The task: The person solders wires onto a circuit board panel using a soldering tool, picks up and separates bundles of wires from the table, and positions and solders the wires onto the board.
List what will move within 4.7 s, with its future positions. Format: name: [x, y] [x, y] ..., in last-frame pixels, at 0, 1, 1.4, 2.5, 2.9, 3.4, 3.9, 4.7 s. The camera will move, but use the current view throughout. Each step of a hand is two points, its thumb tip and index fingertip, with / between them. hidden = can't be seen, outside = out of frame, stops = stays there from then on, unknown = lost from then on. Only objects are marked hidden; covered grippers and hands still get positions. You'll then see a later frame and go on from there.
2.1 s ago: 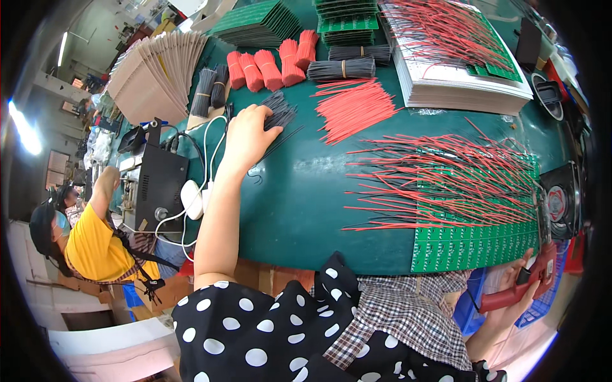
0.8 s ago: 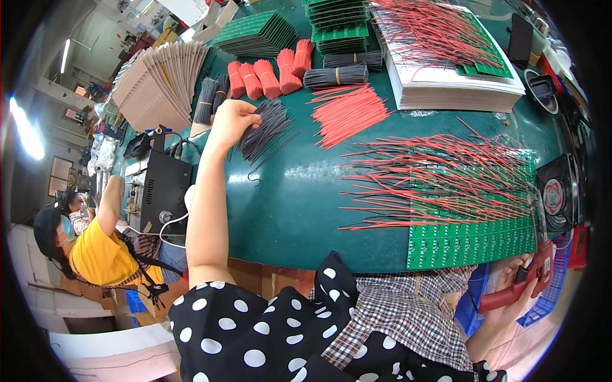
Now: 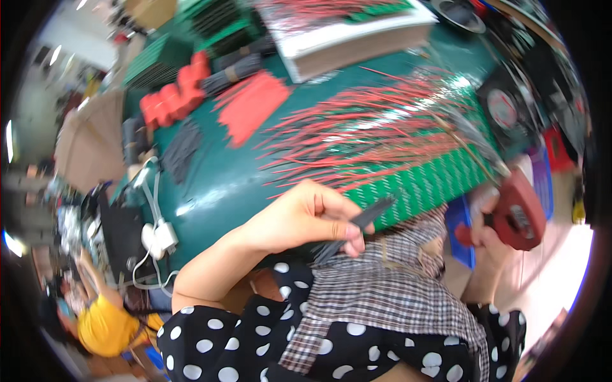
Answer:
red soldering gun: [513, 196] [427, 227] [483, 234] [448, 247] [450, 251] [449, 255] [456, 241] [454, 245]
small bunch of black wires: [352, 229] [375, 257] [339, 180] [285, 211] [285, 211] [285, 211] [285, 210] hidden
left hand: [349, 236]/[360, 233] [392, 257]/[396, 262] [334, 201]/[343, 186] [328, 220]/[340, 199] [329, 218]/[341, 199] [330, 219]/[342, 198] [328, 219]/[340, 199] [335, 215]/[349, 191]
right hand: [475, 233]/[488, 199] [427, 242]/[442, 211] [445, 259]/[457, 230] [431, 283]/[432, 246] [426, 291]/[429, 251] [428, 292]/[430, 260] [440, 282]/[432, 244] [439, 281]/[437, 241]

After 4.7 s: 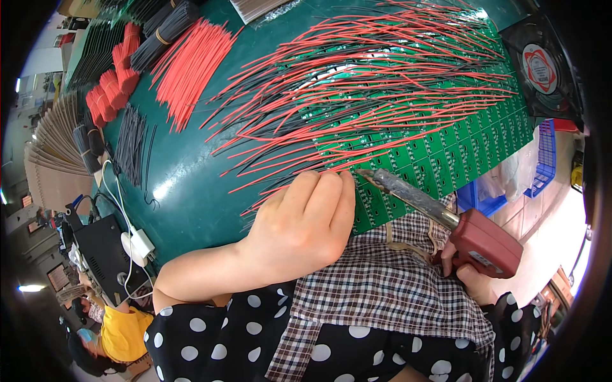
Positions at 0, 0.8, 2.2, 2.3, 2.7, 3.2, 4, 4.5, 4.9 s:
red soldering gun: [472, 232] [478, 231] [490, 226] [494, 224] [480, 230] [471, 231] [496, 224] [487, 230] [477, 230]
left hand: [321, 204]/[336, 172] [327, 203]/[337, 177] [334, 197]/[352, 166] [344, 193]/[361, 160] [353, 191]/[377, 159] [352, 192]/[376, 162] [355, 171]/[362, 159] [369, 185]/[391, 155] [366, 186]/[387, 157]
right hand: [452, 278]/[451, 221] [454, 281]/[460, 219] [472, 271]/[465, 219] [481, 269]/[463, 223] [460, 275]/[459, 227] [448, 271]/[451, 244] [485, 267]/[467, 222] [476, 271]/[471, 224] [460, 273]/[461, 222]

